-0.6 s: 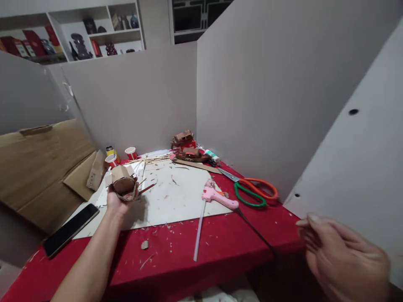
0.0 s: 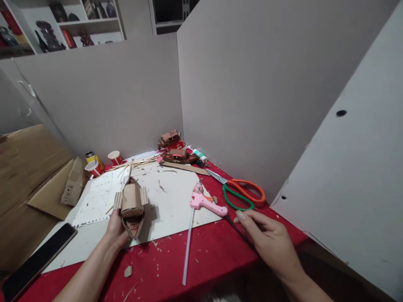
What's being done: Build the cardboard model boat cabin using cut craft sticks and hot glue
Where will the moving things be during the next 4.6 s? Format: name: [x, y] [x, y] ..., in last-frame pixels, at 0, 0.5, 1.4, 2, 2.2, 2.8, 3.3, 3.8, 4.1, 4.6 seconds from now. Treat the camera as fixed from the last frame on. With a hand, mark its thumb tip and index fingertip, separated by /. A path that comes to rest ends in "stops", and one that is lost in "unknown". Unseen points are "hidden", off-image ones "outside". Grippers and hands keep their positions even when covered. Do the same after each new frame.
unpainted cardboard boat: [132, 205] [133, 209] [137, 214] [137, 215] [137, 214] stops
brown and red painted boat: [179, 157] [179, 157] [178, 155] [169, 149] [164, 149] [157, 149] [167, 150] [175, 156] [179, 159] [179, 158]
left hand: [129, 205]/[136, 196] [132, 209]/[137, 200] [134, 211]/[139, 203] [134, 210]/[140, 203] [133, 211]/[140, 203] [134, 210]/[140, 203] [133, 209]/[140, 202] [131, 203]/[139, 200] stops
right hand: [235, 213]/[237, 225] [184, 151]/[185, 147] [178, 155]/[178, 150] [172, 154]/[169, 142] [170, 156]/[165, 135] [168, 155]/[164, 136] [174, 159]/[168, 140] unknown

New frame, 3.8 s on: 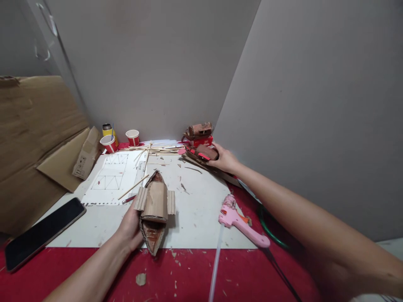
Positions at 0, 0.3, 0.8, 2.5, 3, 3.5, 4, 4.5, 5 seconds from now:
unpainted cardboard boat: [155, 208] [155, 208] [155, 207] [143, 203] [143, 214] [146, 203] [151, 199] [147, 193] [122, 178]
left hand: [150, 196]/[159, 194] [149, 196]/[159, 194] [147, 195]/[156, 191] [141, 197]/[158, 193] [142, 197]/[161, 197] [138, 195]/[152, 188] [139, 187]/[148, 183] [128, 183]/[142, 173] [100, 175]/[113, 164]

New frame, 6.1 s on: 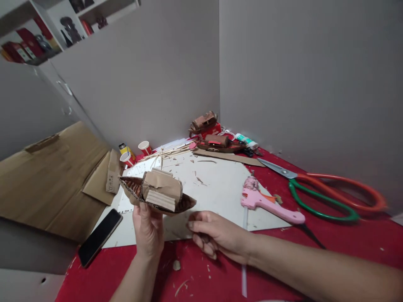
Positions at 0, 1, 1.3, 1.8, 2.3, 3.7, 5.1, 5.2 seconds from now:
unpainted cardboard boat: [159, 193] [182, 182] [182, 187] [187, 193] [182, 193] [171, 188] [180, 193] [179, 193]
left hand: [146, 198]/[145, 184] [155, 192]/[155, 180] [158, 186]/[155, 175] [165, 193]/[170, 185] [164, 195]/[168, 192] [159, 196]/[161, 190] [175, 202]/[169, 188] [175, 202]/[168, 187]
right hand: [184, 225]/[192, 233] [205, 188]/[195, 181] [204, 186]/[195, 180] [203, 189]/[198, 186] [200, 183]/[197, 185] [199, 185]/[199, 171] [202, 180]/[202, 166] [201, 182]/[199, 169]

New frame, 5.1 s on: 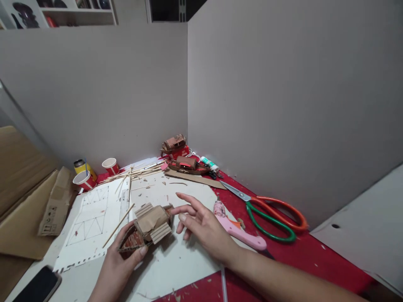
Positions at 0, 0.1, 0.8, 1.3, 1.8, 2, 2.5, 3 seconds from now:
left hand: [144, 244]/[137, 222] [145, 244]/[135, 221] [136, 258]/[125, 215] [110, 230]/[108, 230] [116, 216]/[114, 213] [126, 198]/[123, 197] [139, 181]/[136, 190] [135, 187]/[134, 190]
right hand: [178, 214]/[175, 194] [177, 217]/[173, 198] [179, 248]/[164, 233] [178, 253]/[164, 235] [178, 263]/[160, 243] [177, 262]/[161, 245] [175, 262]/[161, 250] [174, 265]/[163, 258]

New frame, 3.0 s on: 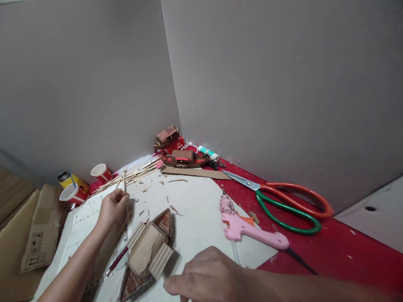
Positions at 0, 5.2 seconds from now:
right hand: outside/[166, 295] [188, 274]/[179, 288]

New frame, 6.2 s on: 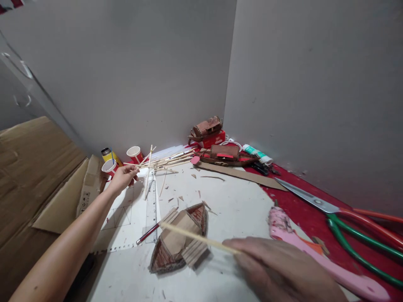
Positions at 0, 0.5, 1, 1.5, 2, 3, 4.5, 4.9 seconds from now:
short wooden stick: [198, 237] [215, 187] hidden hidden hidden hidden hidden hidden
long wooden stick: [144, 160] [169, 151] [248, 168] [211, 153] [195, 159] outside outside outside
long wooden stick: [149, 173] [175, 163] [246, 205] [255, 223] hidden [167, 182] [200, 207] [200, 207]
left hand: [141, 169]/[140, 167] [153, 170]/[154, 169] [208, 184]/[197, 189] [228, 184]/[227, 192] [191, 180]/[178, 212] [136, 276]/outside outside outside
right hand: [239, 260]/[223, 255] [229, 195]/[225, 173] [271, 163]/[233, 179] [211, 165]/[219, 196] [204, 188]/[226, 230] [170, 187]/[158, 171] outside unknown

